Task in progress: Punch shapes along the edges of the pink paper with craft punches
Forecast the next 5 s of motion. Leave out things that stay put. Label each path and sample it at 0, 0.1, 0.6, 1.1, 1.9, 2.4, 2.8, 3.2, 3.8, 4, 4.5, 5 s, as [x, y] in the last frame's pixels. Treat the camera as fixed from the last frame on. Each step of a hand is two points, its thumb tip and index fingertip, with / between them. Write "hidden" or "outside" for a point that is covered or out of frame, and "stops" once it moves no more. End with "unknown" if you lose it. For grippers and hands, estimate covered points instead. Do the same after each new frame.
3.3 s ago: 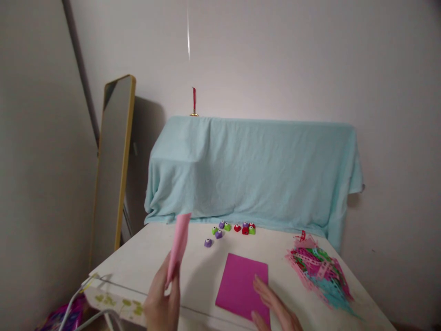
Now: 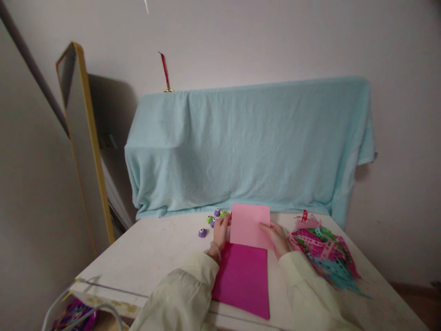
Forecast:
purple craft punch: [213, 223] hidden hidden hidden [226, 215] [228, 212] [228, 213] [229, 214] [232, 217] [233, 221] [233, 230] [232, 239]
left hand: [231, 215]/[235, 220] [231, 216]/[234, 216] [220, 225]/[222, 212] [223, 225]/[225, 215] [229, 217]/[228, 210] [229, 214]/[229, 209] [228, 213]/[228, 209] [228, 215]/[228, 209] [231, 216]/[230, 210] [232, 216]/[231, 210] unknown

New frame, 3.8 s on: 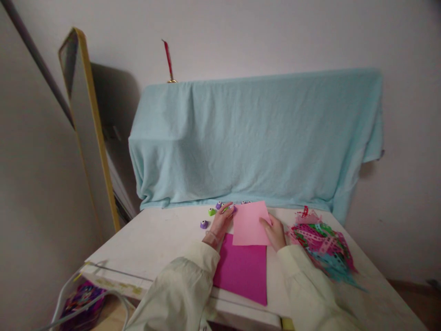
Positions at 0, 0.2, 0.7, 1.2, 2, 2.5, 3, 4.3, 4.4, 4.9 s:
purple craft punch: [233, 210] [234, 214] [234, 222] [233, 231] [219, 205] [221, 207] [221, 207] [227, 207] [228, 207] [229, 213]

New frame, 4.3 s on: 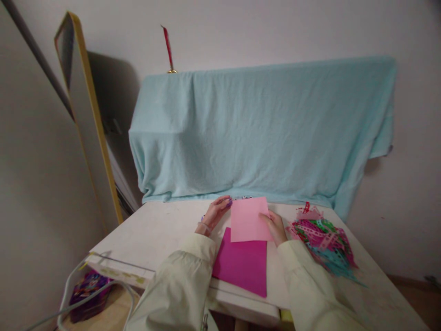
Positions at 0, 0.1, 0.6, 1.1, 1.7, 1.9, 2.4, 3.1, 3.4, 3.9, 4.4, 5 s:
light pink paper sheet: [249, 220] [249, 221] [248, 224] [247, 222] [249, 227] [250, 228] [249, 228] [249, 229] [248, 230] [248, 230] [250, 229] [252, 229]
left hand: [228, 202]/[229, 197] [228, 202]/[230, 197] [231, 204]/[234, 202] [232, 205]/[234, 202] [237, 210]/[237, 202] [237, 210]/[237, 202] [236, 210]/[237, 201] [236, 210]/[237, 203] [236, 210]/[236, 204] [237, 209]/[235, 200] [231, 203]/[231, 197] [233, 206]/[235, 200]

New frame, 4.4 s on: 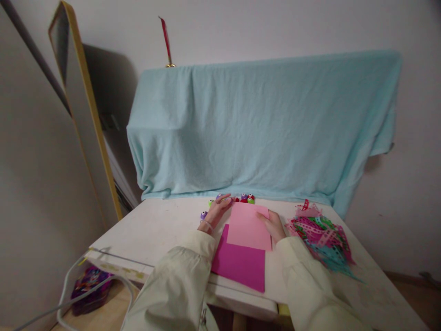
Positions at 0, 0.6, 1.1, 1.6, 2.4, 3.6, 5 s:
left hand: [230, 200]/[231, 194] [232, 203]/[234, 197] [234, 204]/[235, 198] [236, 207]/[238, 200] [237, 210]/[238, 202] [235, 206]/[235, 198] [231, 204]/[237, 204]

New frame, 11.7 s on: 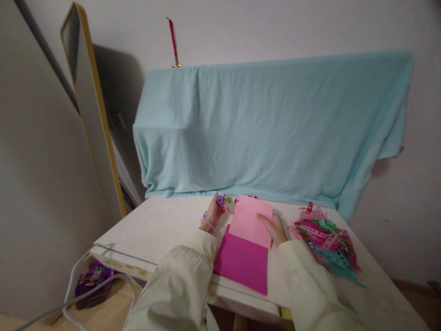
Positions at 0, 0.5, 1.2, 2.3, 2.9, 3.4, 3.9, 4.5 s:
light pink paper sheet: [252, 221] [257, 217] [269, 214] [269, 214] [267, 214] [257, 217] [255, 220] [254, 220]
purple craft punch: [220, 200] [220, 201] [220, 198] [219, 197] [226, 201] [229, 200] [235, 202] [236, 202]
left hand: [219, 193]/[226, 203] [219, 192]/[222, 206] [221, 193]/[222, 198] [216, 192]/[219, 196] [228, 196]/[228, 200] [229, 197]/[229, 198] [233, 199]/[236, 200] [236, 202]/[237, 202]
right hand: [259, 215]/[258, 217] [266, 212]/[266, 212] [269, 214]/[268, 216] [268, 213]/[266, 214] [268, 214]/[265, 214] [266, 214]/[265, 213] [265, 215]/[261, 210] [264, 215]/[260, 214]

